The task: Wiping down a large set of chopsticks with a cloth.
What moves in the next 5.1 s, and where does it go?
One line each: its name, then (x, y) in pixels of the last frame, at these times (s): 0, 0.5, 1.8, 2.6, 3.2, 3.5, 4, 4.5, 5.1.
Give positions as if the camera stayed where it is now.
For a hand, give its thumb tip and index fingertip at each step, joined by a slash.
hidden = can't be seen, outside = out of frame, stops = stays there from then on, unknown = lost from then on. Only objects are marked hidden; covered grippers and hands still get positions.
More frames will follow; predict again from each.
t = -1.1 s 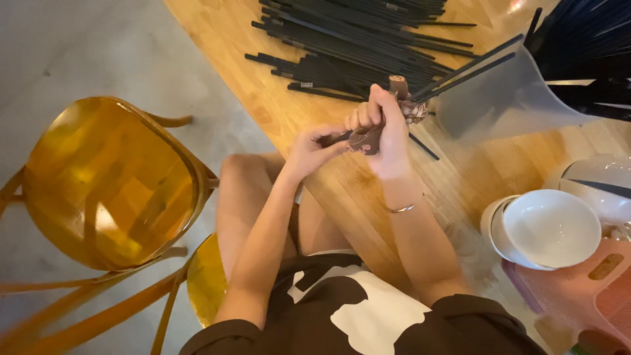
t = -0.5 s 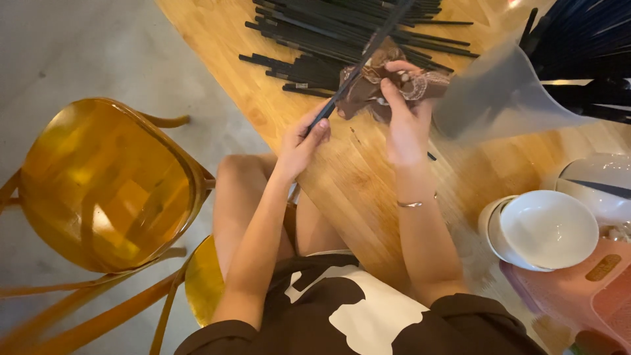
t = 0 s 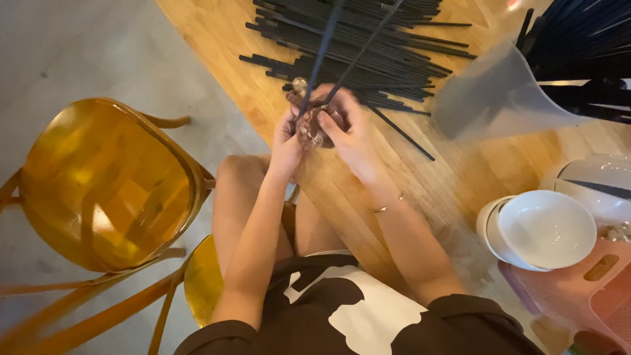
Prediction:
brown patterned cloth: (315, 116) (353, 98) (392, 96) (426, 101) (390, 110) (373, 103) (352, 117) (317, 132) (395, 109)
black chopstick: (357, 59) (398, 62) (420, 92) (400, 101) (360, 103) (402, 102) (385, 106) stops
black chopstick: (321, 54) (333, 54) (321, 64) (253, 56) (202, 65) (249, 68) (228, 61) (239, 63) (198, 64)
left hand: (311, 122)/(310, 116) (316, 119)/(321, 120) (304, 119)/(306, 120) (279, 110)/(283, 116) (255, 109)/(263, 115) (276, 111)/(284, 110) (275, 111)/(284, 117) (283, 120)/(284, 119) (264, 114)/(273, 115)
right hand: (321, 113)/(326, 90) (366, 88)/(369, 76) (407, 97)/(436, 69) (436, 100)/(469, 83) (404, 101)/(423, 93) (385, 106)/(405, 96) (367, 109)/(387, 94) (322, 129)/(340, 100) (404, 101)/(428, 92)

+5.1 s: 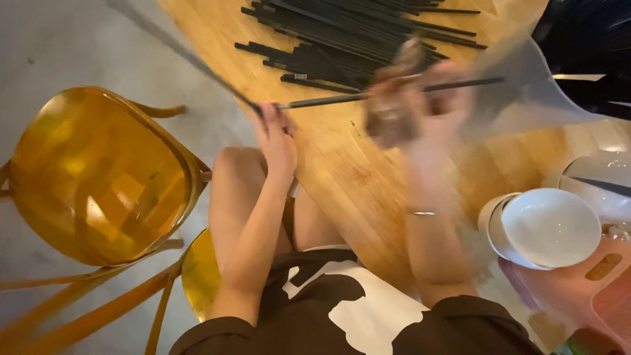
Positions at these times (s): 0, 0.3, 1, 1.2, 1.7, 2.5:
brown patterned cloth: (396, 101) (316, 130) (535, 113) (458, 99) (360, 105) hidden
black chopstick: (386, 94) (358, 113) (366, 80) (369, 68) stops
black chopstick: (192, 59) (266, 57) (234, 52) (303, 71) (439, 70) (436, 119)
left hand: (261, 109)/(271, 110) (292, 115)/(298, 111) (279, 101)/(283, 85) (303, 107)/(310, 92) (328, 128)/(336, 136) (313, 108)/(323, 123)
right hand: (405, 92)/(430, 82) (323, 118)/(334, 105) (566, 109)/(561, 104) (478, 88)/(499, 66) (369, 108)/(365, 87) unknown

